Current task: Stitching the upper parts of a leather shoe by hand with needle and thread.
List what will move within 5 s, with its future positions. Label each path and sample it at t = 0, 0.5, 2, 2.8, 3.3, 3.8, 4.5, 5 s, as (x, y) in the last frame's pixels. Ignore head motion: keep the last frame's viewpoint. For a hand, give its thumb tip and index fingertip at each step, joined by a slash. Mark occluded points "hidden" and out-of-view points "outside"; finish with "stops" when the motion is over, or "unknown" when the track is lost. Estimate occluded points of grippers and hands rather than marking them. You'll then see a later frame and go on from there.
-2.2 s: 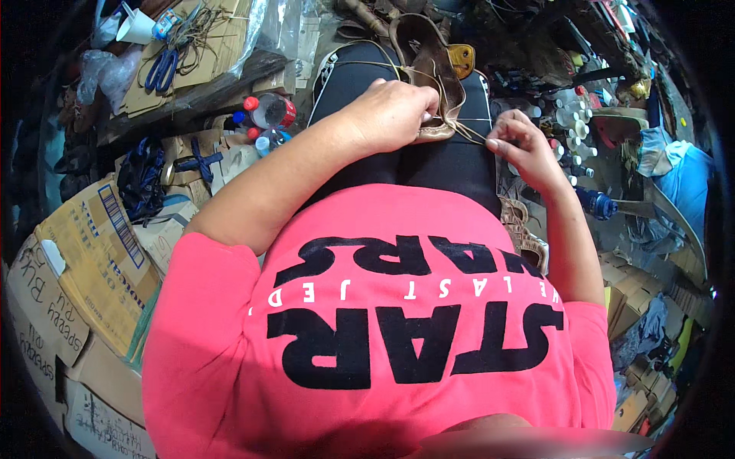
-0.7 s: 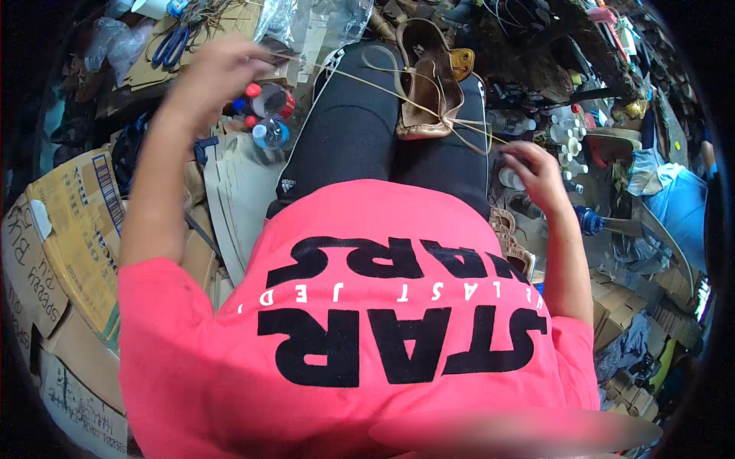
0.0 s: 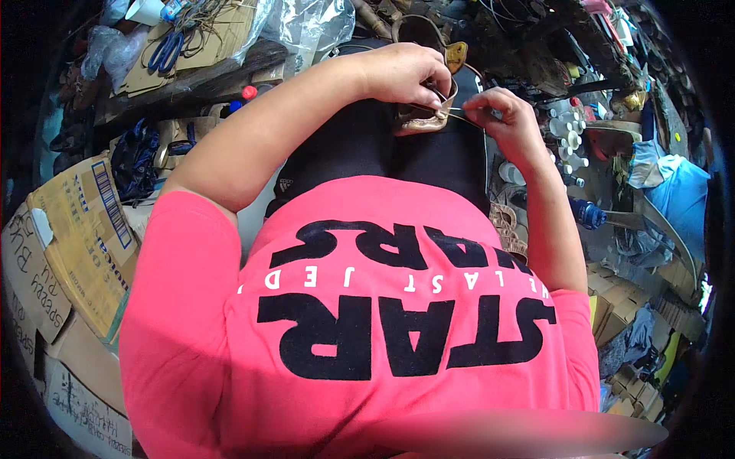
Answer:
metal sewing needle: hidden hidden hidden hidden hidden (468, 120) (456, 113) (451, 114)
left hand: (435, 104)/(443, 92) (433, 114)/(444, 112) (326, 54)/(318, 75) (437, 88)/(436, 72) (448, 104)/(448, 92) (443, 99)/(446, 95) (440, 107)/(454, 104) (434, 111)/(451, 104)
right hand: (475, 118)/(470, 107) (463, 128)/(459, 120) (589, 167)/(576, 155) (526, 131)/(528, 119) (463, 135)/(475, 137) (493, 145)/(483, 131) (480, 123)/(464, 113) (466, 128)/(454, 114)

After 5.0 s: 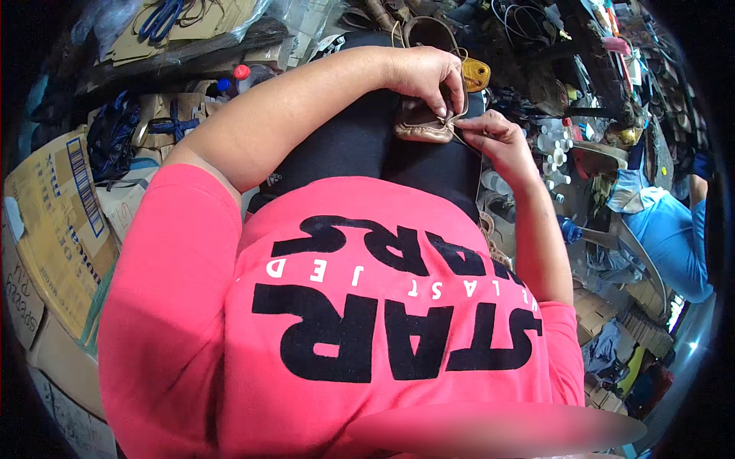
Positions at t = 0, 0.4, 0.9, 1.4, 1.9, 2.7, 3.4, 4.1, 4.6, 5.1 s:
tan stitching thread: (456, 134) (434, 98) (432, 114) (422, 111) (427, 102) (428, 97) (440, 120) (435, 117) (447, 122) (468, 121)
left hand: (437, 117)/(455, 112) (374, 63)/(406, 61) (407, 97)/(412, 98) (386, 112)/(392, 106) (409, 107)/(428, 110) (412, 117)/(422, 115) (427, 118)/(428, 108) (410, 101)/(417, 92) (412, 107)/(415, 106) (425, 127)/(425, 119)
right hand: (466, 138)/(457, 123) (465, 147)/(455, 130) (465, 153)/(451, 129) (465, 151)/(449, 129) (474, 138)/(454, 122) (468, 140)/(450, 122) (454, 128)/(448, 117) (450, 127)/(454, 127) (465, 128)/(467, 125) (493, 118)/(498, 112)

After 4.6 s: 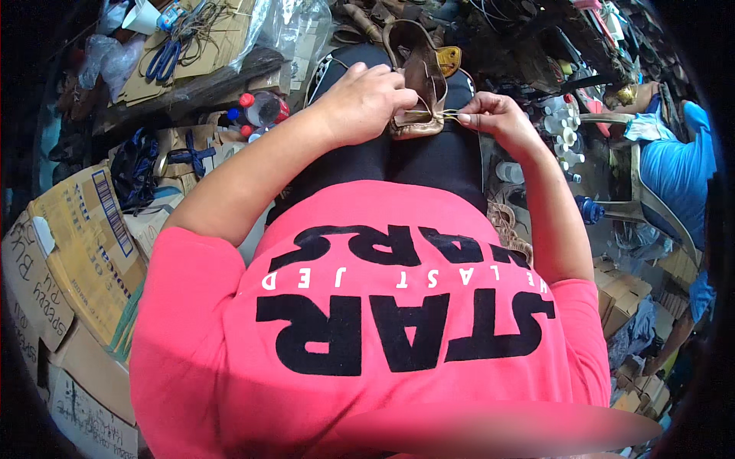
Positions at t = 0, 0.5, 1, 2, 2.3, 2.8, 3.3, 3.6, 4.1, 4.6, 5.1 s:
tan stitching thread: (439, 115) (460, 112) (440, 119) (434, 113) (456, 118) (440, 115) (435, 118) (424, 115) (427, 114) (439, 109) (449, 129)
left hand: (404, 107)/(406, 105) (420, 124)/(419, 116) (392, 116)/(401, 112) (137, 88)/(132, 82) (414, 99)/(429, 81) (431, 111)/(435, 106) (418, 117)/(438, 114) (419, 110)/(433, 106) (324, 115)/(319, 113) (308, 25)/(300, 58) (386, 58)/(402, 37)
right hand: (459, 119)/(461, 115) (485, 104)/(489, 97) (464, 118)/(456, 114) (595, 210)/(595, 206) (490, 120)/(487, 111) (458, 121)/(452, 113) (463, 126)/(449, 122) (456, 121)/(441, 116) (590, 144)/(576, 136) (518, 171)/(522, 177) (482, 99)/(486, 63)

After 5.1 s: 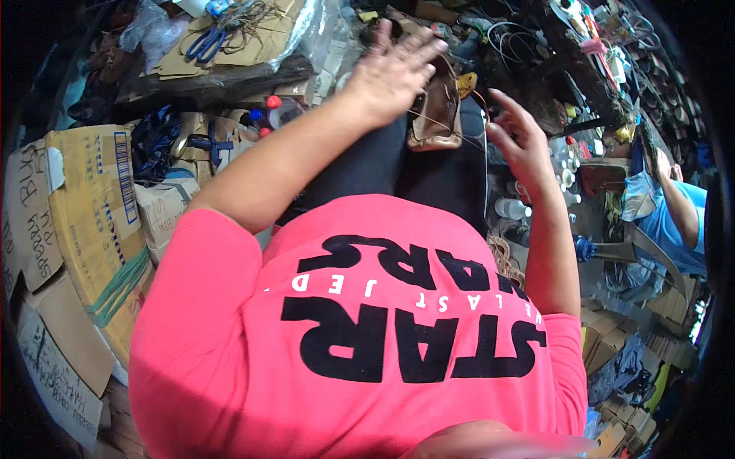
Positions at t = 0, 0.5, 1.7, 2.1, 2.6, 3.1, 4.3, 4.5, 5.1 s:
tan stitching thread: (442, 125) (442, 125) (442, 125) (442, 125) (442, 125) (442, 125) (430, 132) (443, 140) (445, 145)
metal sewing needle: hidden hidden (494, 174) (464, 146) (462, 145) (459, 146) stops
left hand: (412, 84)/(428, 67) (415, 96)/(429, 77) (456, 132)/(460, 112) (454, 135)/(457, 125) (450, 136)/(461, 137) (445, 142)/(461, 140) (403, 134)/(414, 130) (420, 134)/(433, 132) (428, 137)/(439, 137)
right hand: (493, 131)/(500, 98) (452, 129)/(454, 106) (494, 184)/(510, 198) (487, 165)/(475, 148) (483, 158)/(472, 149) (471, 160)/(464, 147) (469, 169)/(457, 149) (475, 164)/(461, 149) (479, 161)/(459, 146)

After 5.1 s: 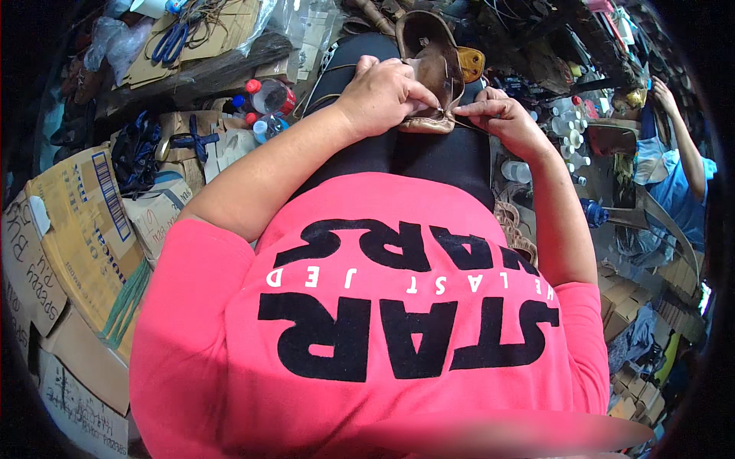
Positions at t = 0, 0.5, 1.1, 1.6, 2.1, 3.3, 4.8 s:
tan stitching thread: (441, 111) (441, 111) (445, 117) (465, 125) (457, 110) (441, 107) (444, 112)
left hand: (421, 105)/(433, 104) (417, 109)/(423, 100) (426, 109)/(428, 104) (424, 107)/(425, 103) (430, 111)/(427, 107) (123, 77)/(118, 77) (433, 110)/(448, 106)
right hand: (480, 126)/(456, 112) (461, 124)/(451, 105) (456, 113)/(460, 111) (485, 137)/(491, 132) (478, 108)/(478, 101) (589, 192)/(587, 187) (467, 121)/(458, 113)

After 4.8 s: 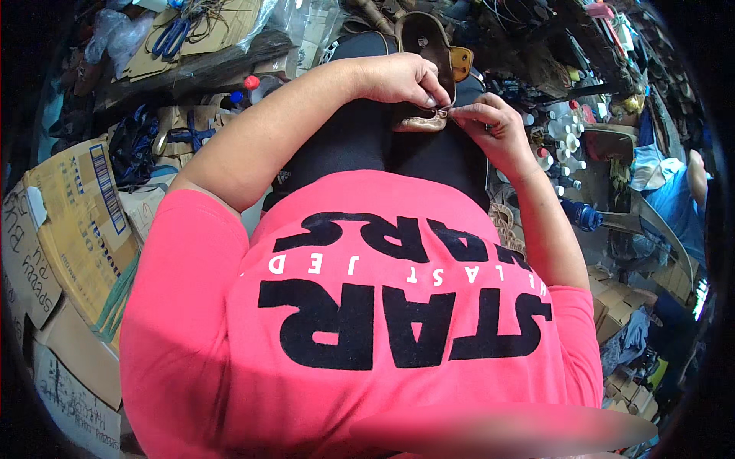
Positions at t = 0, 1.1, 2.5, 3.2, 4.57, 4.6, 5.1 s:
left hand: (431, 110)/(445, 107) (344, 94)/(333, 87) (408, 48)/(392, 30) (458, 102)/(458, 87) (449, 101)/(458, 100) stops
right hand: (465, 122)/(456, 114) (601, 153)/(590, 142) (438, 102)/(449, 90) (458, 111)/(472, 104) (488, 128)/(475, 116) (487, 128)/(475, 115) (484, 125)/(469, 112)

